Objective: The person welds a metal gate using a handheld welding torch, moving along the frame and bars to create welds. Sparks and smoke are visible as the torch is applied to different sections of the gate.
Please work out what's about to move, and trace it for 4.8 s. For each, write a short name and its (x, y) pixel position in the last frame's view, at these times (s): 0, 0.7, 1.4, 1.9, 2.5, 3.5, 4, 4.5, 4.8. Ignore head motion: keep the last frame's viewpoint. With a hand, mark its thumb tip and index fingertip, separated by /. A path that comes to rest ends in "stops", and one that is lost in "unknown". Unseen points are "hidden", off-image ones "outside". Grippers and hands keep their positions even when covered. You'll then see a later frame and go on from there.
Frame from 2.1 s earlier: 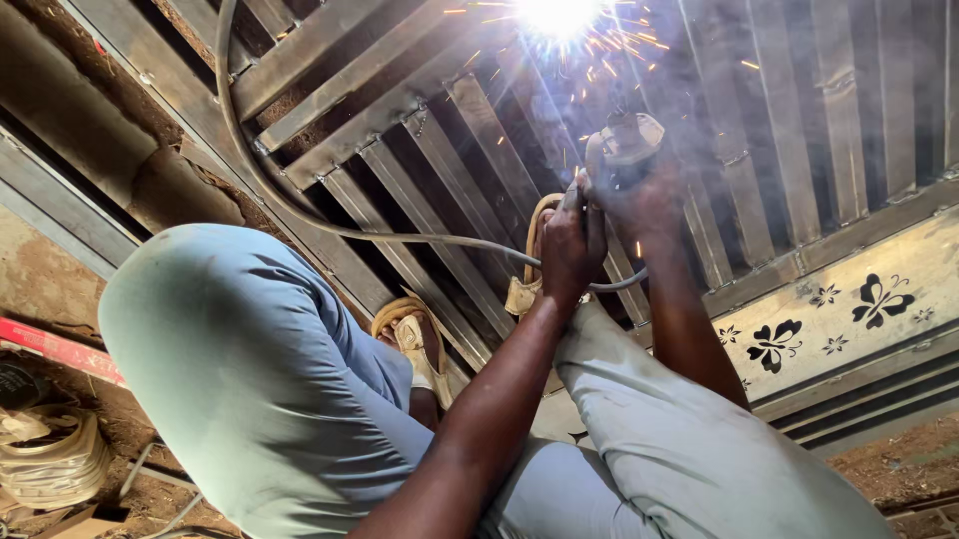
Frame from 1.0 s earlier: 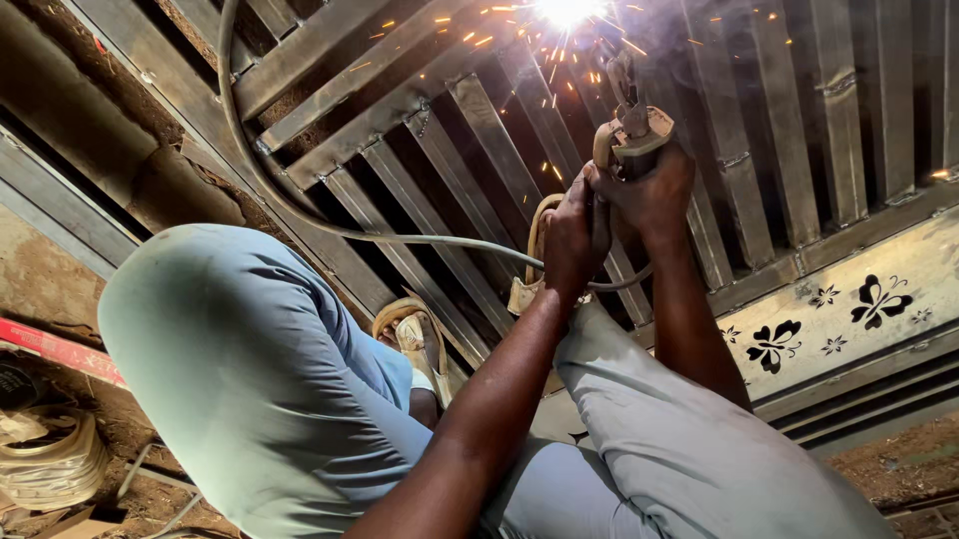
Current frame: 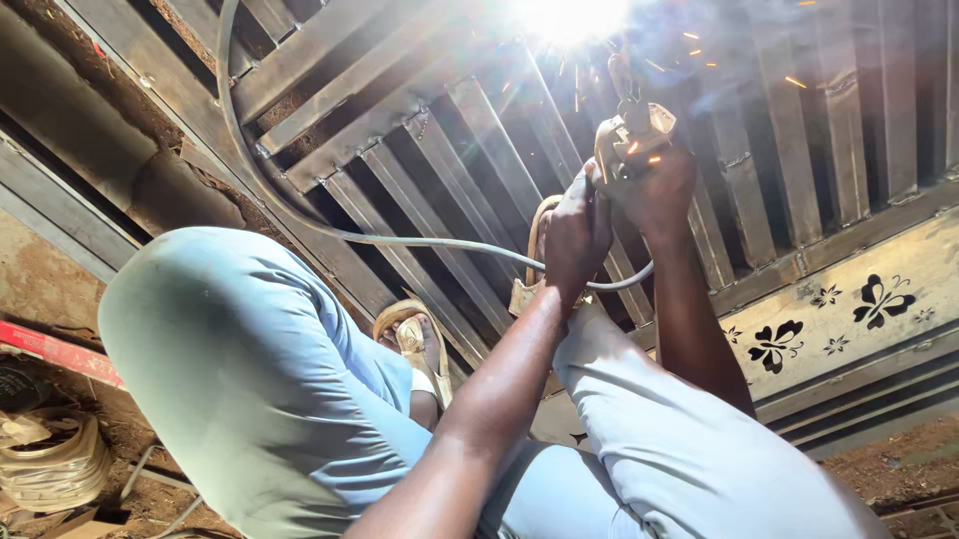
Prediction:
welding torch (electrode holder): (637, 132) (614, 150) (603, 150) (604, 149) (606, 146) (608, 138) stops
left hand: (602, 193)/(593, 161) (589, 213)/(578, 191) (584, 206)/(571, 189) (587, 208)/(571, 188) (590, 208)/(570, 182) (592, 206)/(569, 174) (594, 206)/(569, 171) (590, 201)/(575, 174) (591, 199)/(570, 167)
right hand: (592, 162)/(631, 123) (570, 194)/(608, 142) (562, 191)/(598, 140) (564, 190)/(595, 139) (567, 186)/(612, 139) (569, 181)/(603, 143) (576, 181)/(613, 142) (572, 178)/(607, 131) (576, 174)/(633, 140)

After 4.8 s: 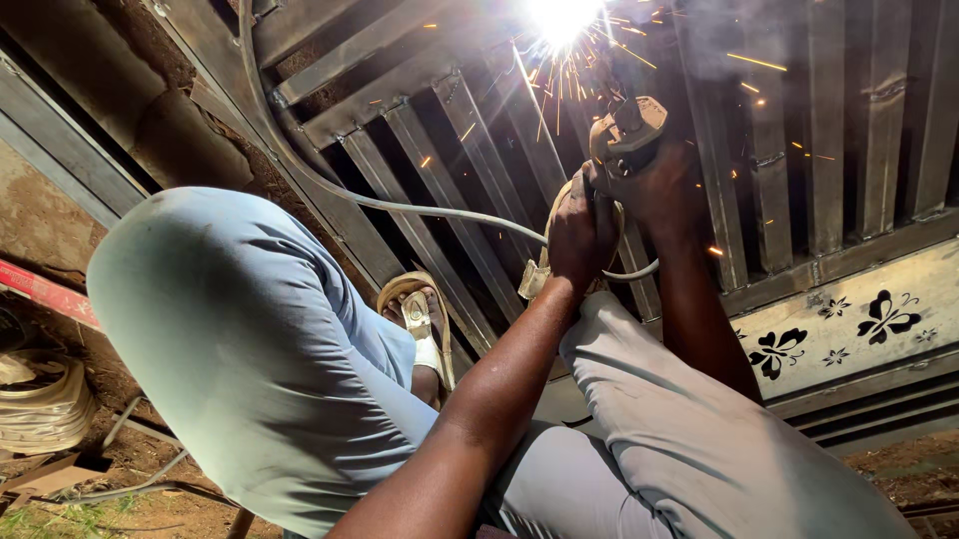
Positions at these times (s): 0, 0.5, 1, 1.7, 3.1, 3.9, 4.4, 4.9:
welding torch (electrode holder): (631, 129) (634, 127) (632, 126) (588, 136) (570, 141) (608, 120) (609, 122) (567, 151)
left hand: (607, 194)/(586, 161) (607, 188)/(594, 162) (605, 186)/(594, 160) (577, 197)/(556, 178) (576, 196)/(557, 183) (598, 195)/(583, 185) (602, 197)/(585, 188) (574, 204)/(572, 203)
right hand: (591, 169)/(651, 137) (594, 164)/(626, 112) (588, 160)/(624, 111) (553, 178)/(587, 119) (551, 180)/(585, 118) (570, 169)/(579, 124) (574, 165)/(578, 119) (546, 181)/(575, 125)

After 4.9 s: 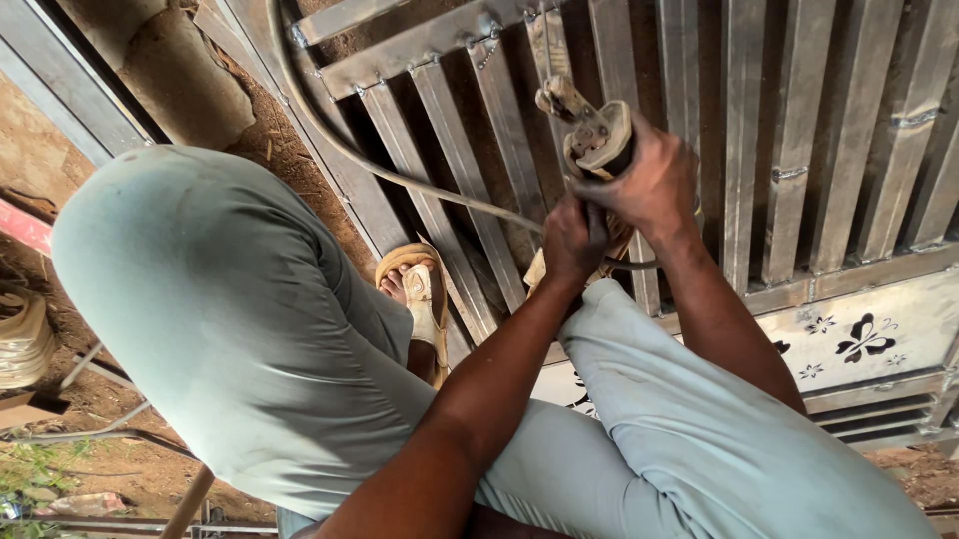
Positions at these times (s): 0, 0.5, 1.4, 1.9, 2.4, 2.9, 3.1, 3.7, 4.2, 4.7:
welding torch (electrode holder): (598, 139) (597, 143) (600, 142) (604, 137) (604, 130) (604, 128) (606, 125) (606, 123) (608, 117) (603, 112)
left hand: (597, 196)/(593, 194) (601, 203)/(594, 194) (618, 210)/(604, 202) (632, 215)/(604, 198) (606, 190)/(604, 183) (598, 181)/(601, 177) (600, 181)/(601, 180) (607, 187)/(599, 177) (600, 175)/(597, 178) (616, 192)/(596, 178)
right hand: (572, 170)/(611, 114) (567, 182)/(610, 117) (573, 190)/(624, 114) (576, 188)/(636, 117) (571, 176)/(619, 100) (570, 172)/(623, 92) (577, 168)/(617, 107) (571, 165)/(621, 97) (572, 163)/(628, 95) (569, 151)/(604, 105)

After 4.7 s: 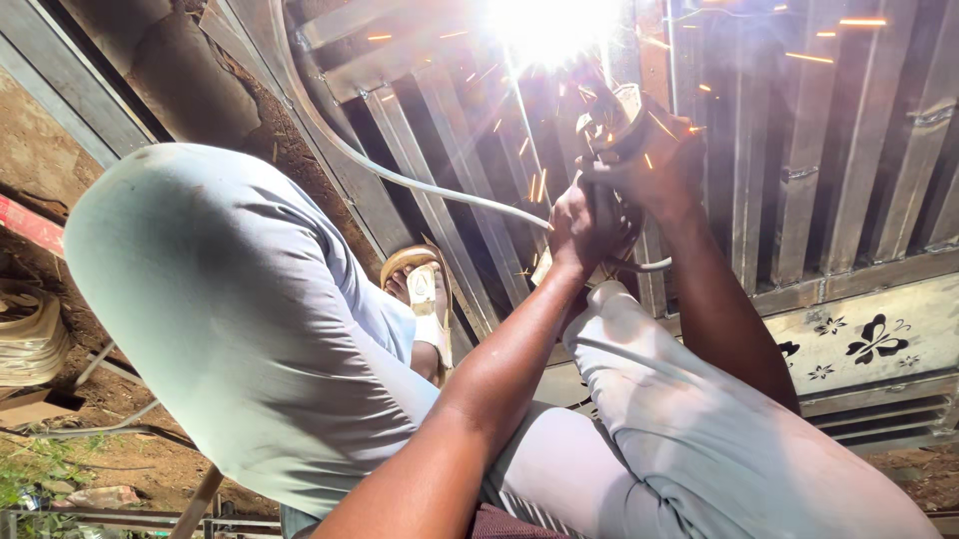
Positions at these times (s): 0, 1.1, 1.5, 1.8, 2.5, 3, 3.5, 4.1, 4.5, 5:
welding torch (electrode holder): (611, 121) (574, 132) (575, 136) (573, 134) (576, 133) (568, 119) (568, 121) (567, 124) (572, 130) (572, 115)
left hand: (624, 200)/(604, 186) (579, 188)/(578, 173) (584, 188)/(581, 179) (587, 188)/(590, 190) (593, 189)/(589, 188) (575, 174)/(577, 166) (578, 179)/(583, 178) (575, 177)/(579, 180) (570, 189)/(582, 190) (590, 176)/(582, 167)
right hand: (578, 160)/(612, 114) (555, 171)/(584, 119) (561, 180)/(589, 121) (557, 176)/(585, 119) (555, 171)/(591, 95) (550, 163)/(578, 100) (551, 170)/(589, 87) (556, 178)/(592, 109) (556, 181)/(590, 101) (553, 164)/(591, 123)

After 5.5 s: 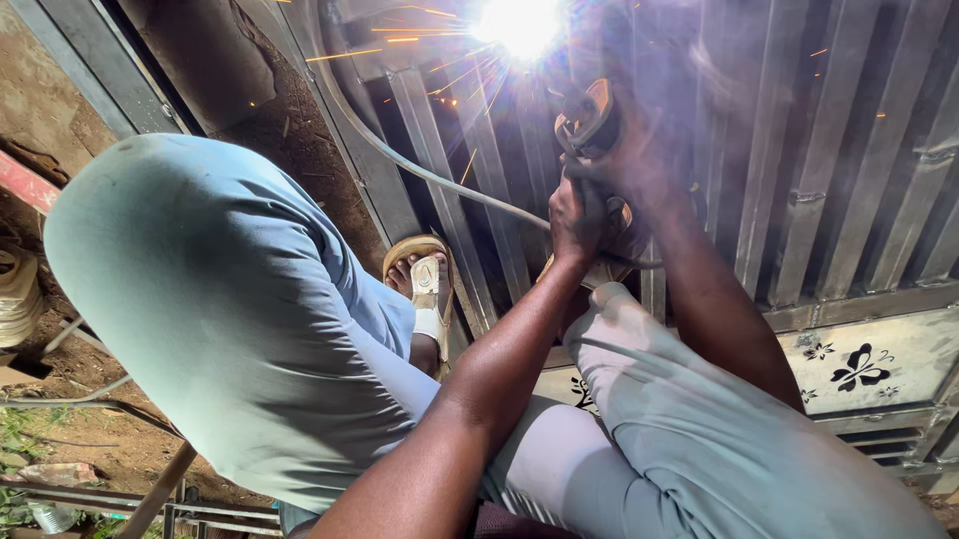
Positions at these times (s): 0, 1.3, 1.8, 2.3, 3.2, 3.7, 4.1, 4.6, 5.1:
welding torch (electrode holder): (587, 118) (541, 133) (543, 126) (550, 122) stops
left hand: (587, 171)/(591, 167) (566, 186)/(564, 177) (565, 179)/(564, 173) (568, 180)/(569, 177) (566, 175)/(569, 176) (569, 171)/(571, 172) (568, 171)/(569, 170) (569, 171)/(568, 165) (567, 165)/(566, 162)
right hand: (561, 165)/(601, 84) (529, 174)/(559, 114) (533, 170)/(562, 114) (543, 169)/(568, 107) (542, 170)/(577, 78) (544, 166)/(573, 105) (541, 164)/(569, 103) (534, 159)/(565, 97) (531, 152)/(561, 102)

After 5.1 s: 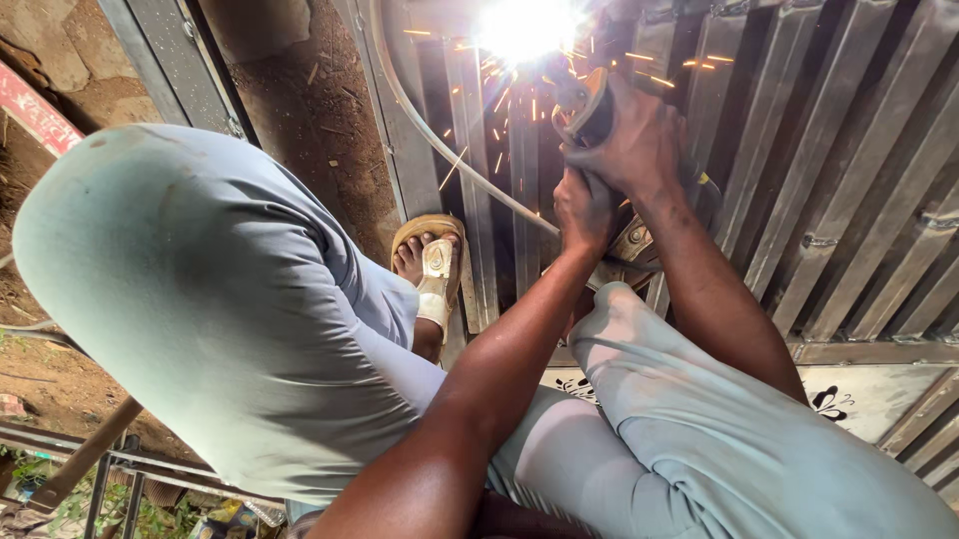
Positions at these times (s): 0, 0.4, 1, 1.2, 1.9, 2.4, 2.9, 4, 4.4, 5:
welding torch (electrode holder): (586, 108) (586, 110) (543, 115) (543, 115) (548, 118) (555, 113) (559, 109) (553, 114) (558, 107) (555, 104)
left hand: (591, 161)/(588, 158) (590, 165)/(590, 159) (585, 155)/(576, 154) (563, 154)/(569, 152) (561, 155)/(571, 156) (563, 155)/(564, 154) (565, 142)/(565, 137) (560, 148)/(570, 146) (565, 149)/(571, 144) (562, 151)/(561, 147)
right hand: (561, 142)/(599, 95) (565, 150)/(592, 84) (555, 154)/(571, 76) (561, 149)/(566, 82) (545, 146)/(571, 83) (558, 136)/(580, 98) (554, 135)/(576, 95) (556, 135)/(570, 100) (562, 126)/(576, 96) (547, 125)/(574, 92)

